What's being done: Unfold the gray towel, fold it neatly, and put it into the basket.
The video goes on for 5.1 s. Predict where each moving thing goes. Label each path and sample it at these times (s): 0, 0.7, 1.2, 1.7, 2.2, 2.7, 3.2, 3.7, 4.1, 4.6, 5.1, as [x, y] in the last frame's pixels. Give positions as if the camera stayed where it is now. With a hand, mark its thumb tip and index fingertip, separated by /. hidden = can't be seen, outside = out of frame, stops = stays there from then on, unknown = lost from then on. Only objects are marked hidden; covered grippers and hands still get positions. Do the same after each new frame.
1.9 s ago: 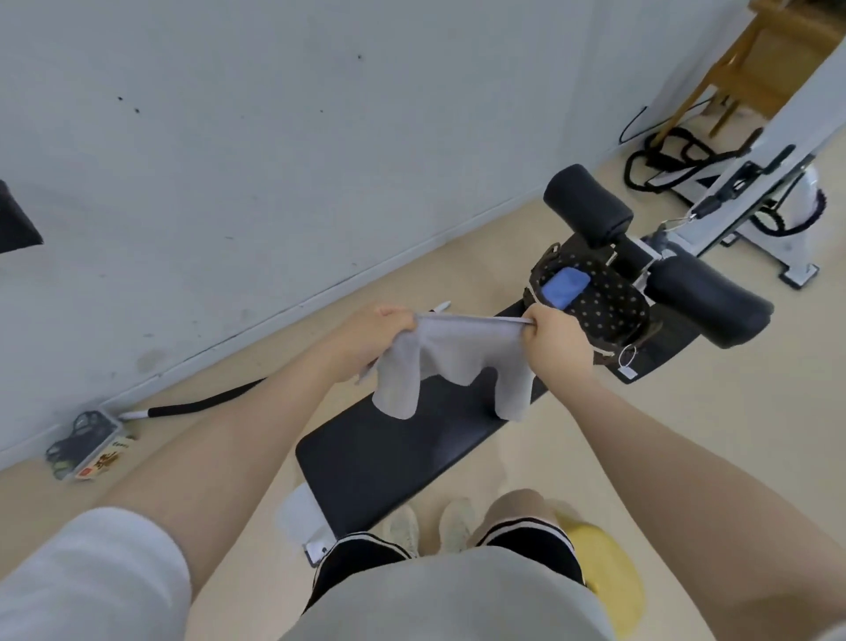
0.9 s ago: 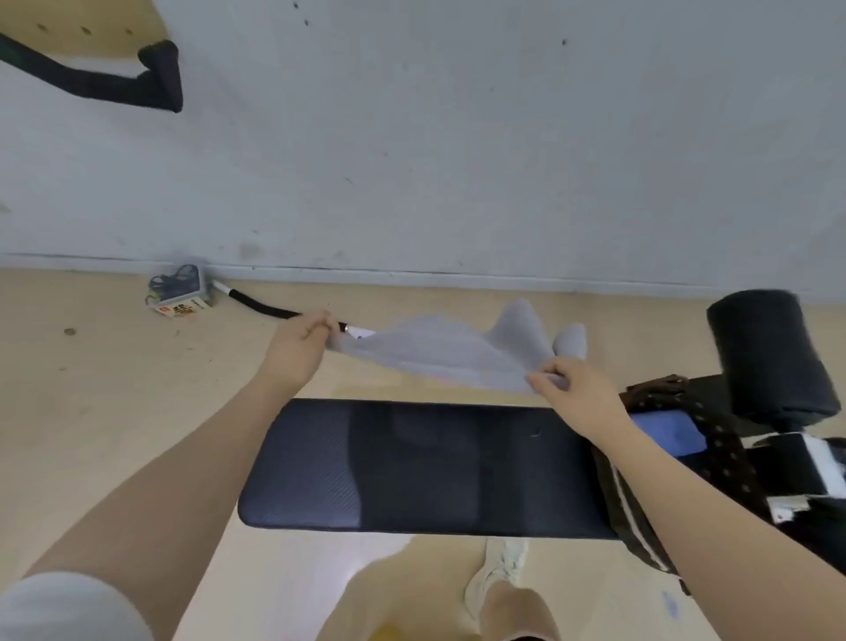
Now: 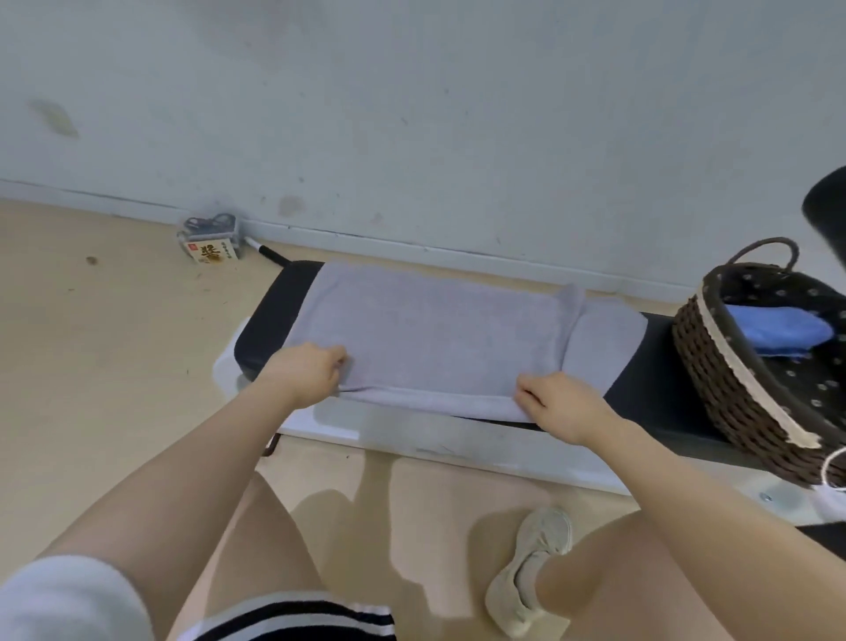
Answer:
gray towel: [456, 341] [443, 337] [471, 338] [491, 347] [466, 327] [466, 327] [466, 327] [466, 327] [461, 358] [495, 368] [533, 360]
left hand: [332, 360]/[340, 355] [464, 378]/[482, 349] [538, 372]/[536, 336] [560, 421]/[539, 338] [543, 343]/[529, 311] [506, 318]/[486, 286] [359, 308]/[354, 284] [300, 285]/[290, 262] [257, 400]/[253, 376] [352, 391]/[355, 392] [531, 398]/[523, 398]
right hand: [517, 388]/[531, 402] [568, 367]/[554, 355] [592, 354]/[578, 344] [660, 407]/[654, 407] [606, 353]/[604, 329] [603, 337]/[625, 318] [381, 320]/[380, 296] [387, 318]/[401, 290] [355, 338]/[356, 342] [424, 361]/[416, 364] [653, 435]/[658, 428]

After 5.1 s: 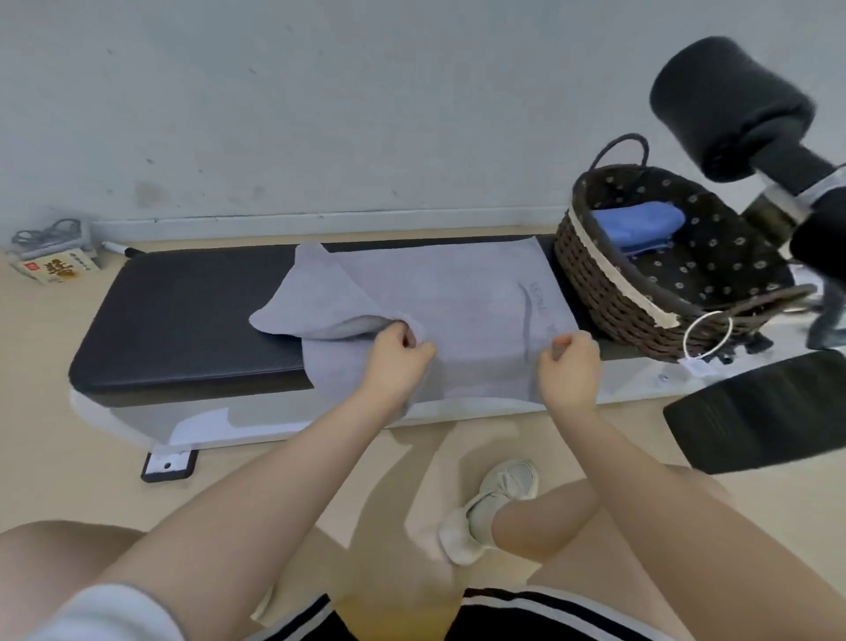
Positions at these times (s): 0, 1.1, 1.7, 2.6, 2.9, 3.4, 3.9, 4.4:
gray towel: [430, 307] [394, 306] [387, 294] [386, 280] [388, 296] [365, 310] [378, 312] [368, 262]
left hand: [425, 345]/[414, 347] [403, 341]/[399, 340] [393, 322]/[397, 322] [412, 297]/[407, 297] [383, 276]/[379, 285] [306, 215]/[321, 226] [216, 257]/[226, 261] [142, 97]/[114, 88]
right hand: [551, 352]/[555, 344] [421, 337]/[418, 321] [402, 317]/[397, 310] [416, 320]/[403, 305] [399, 314]/[428, 290] [415, 318]/[415, 312] [518, 278]/[515, 275] [573, 159]/[586, 128]

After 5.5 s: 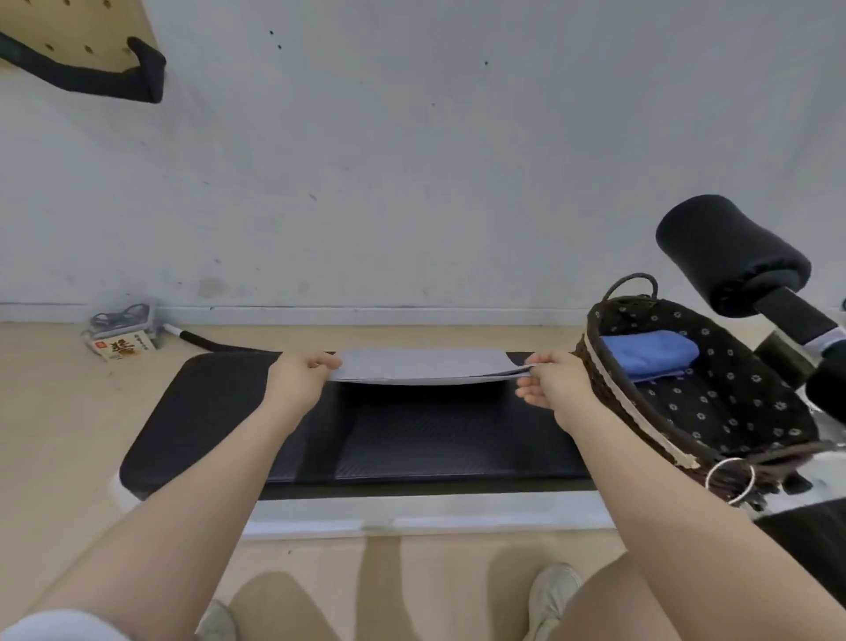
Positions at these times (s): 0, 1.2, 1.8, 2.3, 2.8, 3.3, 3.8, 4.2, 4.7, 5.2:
gray towel: [423, 366] [427, 436] [416, 421] [418, 424] [426, 422] [426, 409] [425, 413] [423, 409] stops
left hand: [316, 367]/[336, 363] [329, 428]/[317, 440] [345, 356]/[354, 361] [349, 374]/[335, 368] [365, 403]/[359, 388] [343, 363]/[338, 368] [336, 364]/[345, 368] [334, 362]/[341, 364] [399, 422]/[386, 378] [390, 422]/[375, 372]
right hand: [539, 372]/[528, 364] [551, 436]/[545, 446] [480, 379]/[475, 360] [425, 391]/[423, 385] [490, 390]/[477, 383] [497, 362]/[503, 370] [495, 363]/[493, 369] [500, 357]/[503, 363] [399, 410]/[396, 377] [509, 394]/[524, 375]

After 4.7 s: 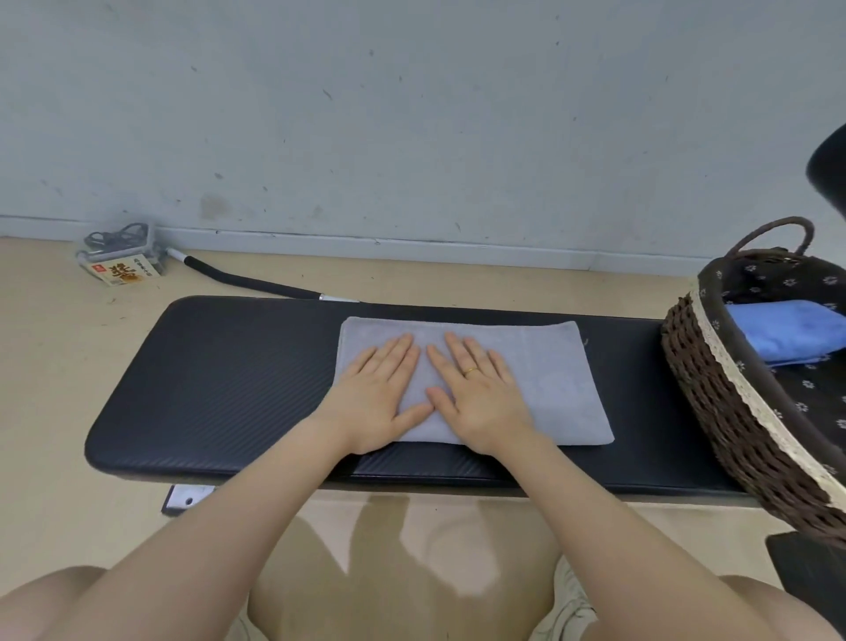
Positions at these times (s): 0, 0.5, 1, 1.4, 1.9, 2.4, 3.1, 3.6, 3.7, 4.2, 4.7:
gray towel: [469, 381] [469, 381] [469, 388] [500, 390] [429, 386] [428, 383] [439, 387] [413, 388] [399, 386] [375, 389] [377, 398]
left hand: [436, 409]/[417, 340] [424, 407]/[403, 331] [510, 411]/[505, 355] [486, 358]/[488, 326] [393, 354]/[404, 361] [381, 358]/[399, 351] [436, 407]/[428, 348] [428, 403]/[439, 373] [399, 372]/[419, 356] [368, 343]/[360, 303] [360, 371]/[360, 291]
right hand: [437, 389]/[430, 339] [579, 372]/[598, 346] [575, 367]/[576, 377] [557, 321]/[544, 304] [396, 372]/[384, 361] [411, 418]/[451, 336] [469, 382]/[489, 391] [418, 367]/[421, 343] [399, 361]/[401, 358] [377, 365]/[381, 337] [380, 415]/[400, 383]

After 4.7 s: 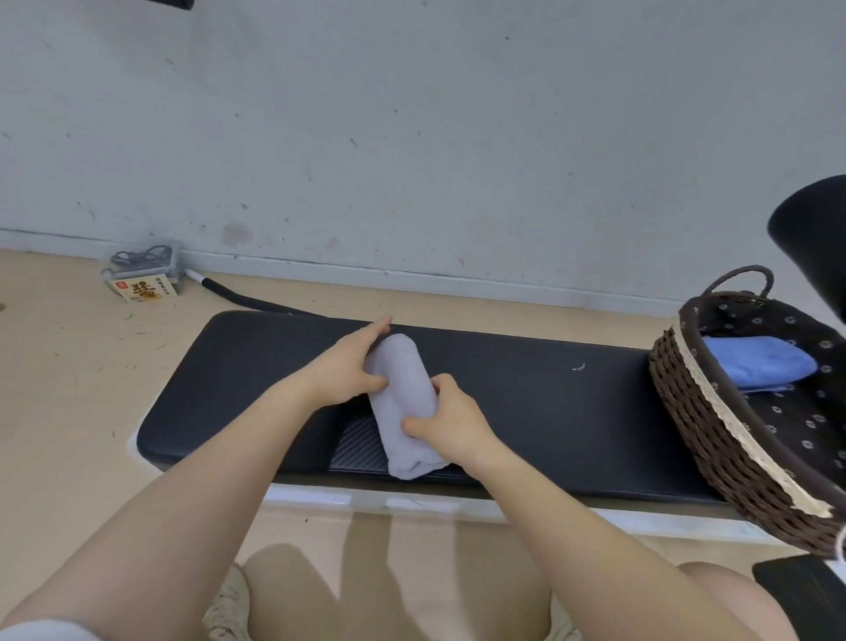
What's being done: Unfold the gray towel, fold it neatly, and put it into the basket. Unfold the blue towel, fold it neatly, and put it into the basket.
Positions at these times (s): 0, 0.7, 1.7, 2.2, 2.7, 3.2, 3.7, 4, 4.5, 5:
gray towel: [404, 403] [731, 383] [777, 416] [774, 414] [791, 411] stops
left hand: [389, 380]/[391, 311] [684, 365]/[676, 338] [734, 403]/[743, 361] [728, 400]/[715, 401] [704, 360]/[690, 363] [429, 400]/[435, 386] outside unknown
right hand: [407, 418]/[423, 393] [782, 424]/[735, 369] [800, 391]/[812, 392] [826, 431]/[784, 415] [821, 359]/[780, 345] [516, 399]/[493, 402] [106, 262]/[119, 292] outside unknown

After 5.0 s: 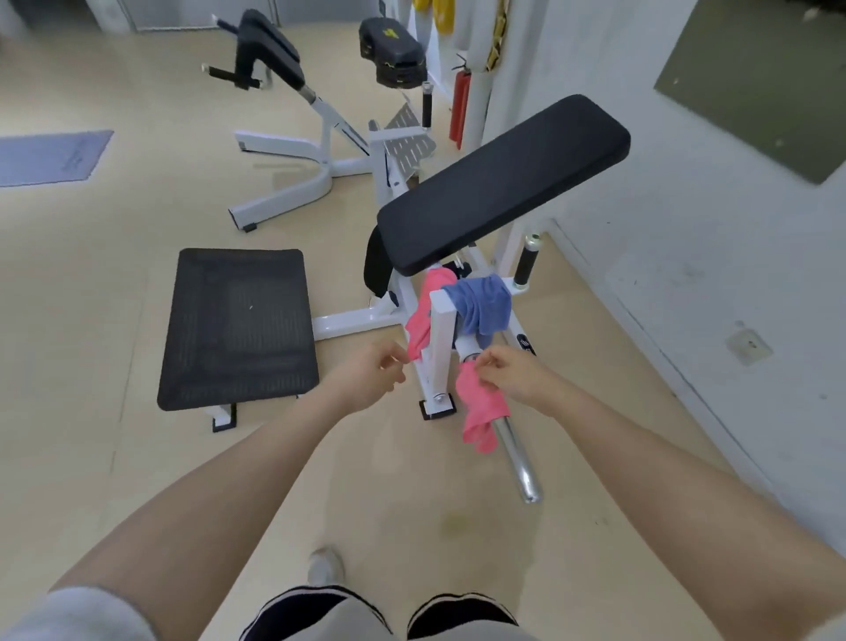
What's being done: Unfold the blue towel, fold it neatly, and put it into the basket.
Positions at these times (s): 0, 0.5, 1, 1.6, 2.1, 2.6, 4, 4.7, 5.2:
dark blue towel: [478, 304] [478, 304] [468, 307] [466, 240] [511, 299] outside hidden hidden outside
left hand: [394, 361]/[410, 360] [403, 230]/[410, 240] [418, 238]/[425, 245] [464, 202]/[483, 201] [538, 236]/[540, 245] outside unknown
right hand: [483, 371]/[475, 370] [486, 274]/[482, 273] [490, 286]/[498, 277] [488, 219]/[486, 210] [549, 267]/[541, 260] outside unknown

